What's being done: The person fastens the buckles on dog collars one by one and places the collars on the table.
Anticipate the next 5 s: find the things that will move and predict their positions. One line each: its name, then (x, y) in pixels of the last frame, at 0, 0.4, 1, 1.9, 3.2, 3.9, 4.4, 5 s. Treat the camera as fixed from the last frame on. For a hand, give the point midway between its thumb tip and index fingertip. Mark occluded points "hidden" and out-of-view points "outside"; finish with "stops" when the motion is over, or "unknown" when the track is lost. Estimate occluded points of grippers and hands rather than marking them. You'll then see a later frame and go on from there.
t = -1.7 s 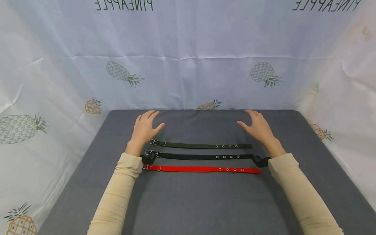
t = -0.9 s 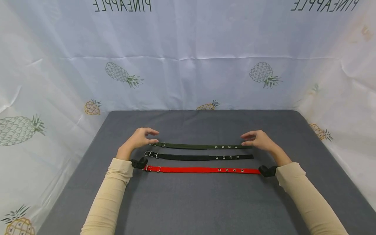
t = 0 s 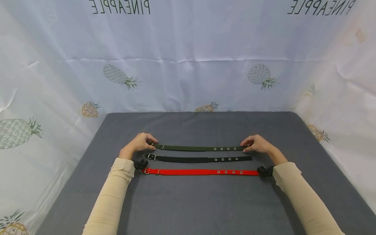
olive green dog collar: (199, 149) (199, 148) (199, 143) (200, 139) (202, 140) (203, 147) (203, 152) (204, 163)
left hand: (155, 147) (154, 147) (153, 142) (152, 135) (169, 134) (180, 137) (188, 142) (192, 138)
right hand: (243, 150) (243, 150) (246, 145) (251, 135) (242, 127) (226, 133) (220, 138) (213, 139)

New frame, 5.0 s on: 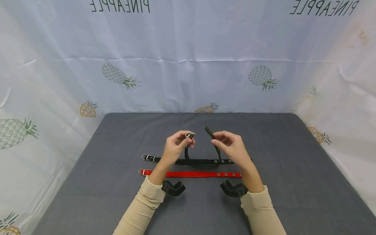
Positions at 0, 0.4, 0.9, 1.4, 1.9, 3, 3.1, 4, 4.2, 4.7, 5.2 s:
olive green dog collar: (204, 166) (209, 172) (209, 167) (207, 163) (205, 161) (203, 165) (202, 164) (203, 163) (203, 162) (204, 151) (203, 151)
left hand: (192, 139) (194, 136) (198, 138) (201, 141) (205, 144) (202, 140) stops
right hand: (213, 141) (214, 136) (213, 137) (210, 141) (208, 142) (208, 138) (208, 138) (206, 141) (205, 141) (202, 143) (202, 143)

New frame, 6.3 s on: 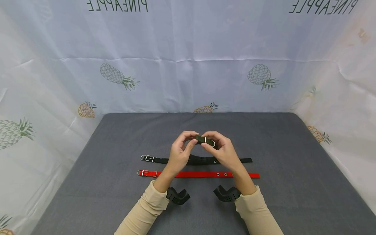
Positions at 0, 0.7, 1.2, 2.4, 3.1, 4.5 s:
left hand: (198, 139) (192, 135) (184, 130) (200, 144) stops
right hand: (202, 143) (202, 143) (204, 142) (201, 140) (203, 141) (208, 136)

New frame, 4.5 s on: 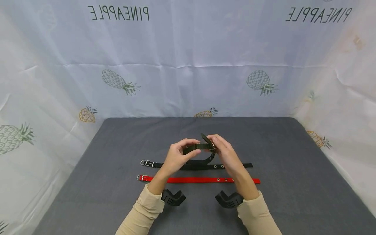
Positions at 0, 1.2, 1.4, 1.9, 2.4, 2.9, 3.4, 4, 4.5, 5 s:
olive green dog collar: (199, 154) (199, 154) (199, 153) (198, 153) (198, 153) (200, 153) (200, 153) (201, 150) (201, 148) (203, 146)
left hand: (200, 149) (201, 149) (201, 149) (201, 149) (202, 151) (199, 148) (201, 150) (195, 144) (194, 144) (190, 142)
right hand: (208, 140) (211, 147) (210, 149) (209, 150) (208, 151) (209, 148) (209, 151) (214, 149) (216, 150) (217, 151)

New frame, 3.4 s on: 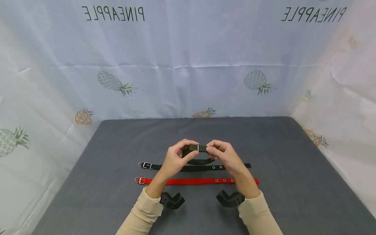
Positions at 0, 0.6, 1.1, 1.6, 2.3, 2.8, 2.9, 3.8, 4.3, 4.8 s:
olive green dog collar: (198, 154) (198, 151) (198, 149) (200, 147) (208, 140) (214, 137) (217, 137) (223, 138) (224, 140) (224, 142)
left hand: (199, 151) (192, 145) (192, 145) (187, 143) (173, 145) (168, 147) (167, 147) (162, 148) stops
right hand: (207, 151) (212, 150) (213, 151) (215, 151) (221, 147) (225, 145) (226, 144) (231, 145) (231, 148) (231, 151)

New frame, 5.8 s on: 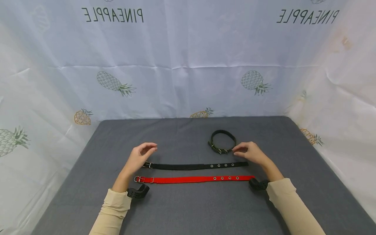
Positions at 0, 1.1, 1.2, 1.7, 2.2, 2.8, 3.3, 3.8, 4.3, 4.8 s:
black dog collar: (193, 167) (193, 167) (193, 166) (193, 163) (193, 154) (195, 142) (195, 135) (198, 129) (197, 133) (200, 152)
left hand: (154, 149) (152, 168) (152, 168) (149, 165) (149, 156) (151, 148) (153, 143) (157, 138) (163, 137) (174, 142)
right hand: (235, 154) (238, 167) (238, 166) (239, 161) (243, 153) (245, 146) (246, 141) (245, 135) (238, 136) (225, 142)

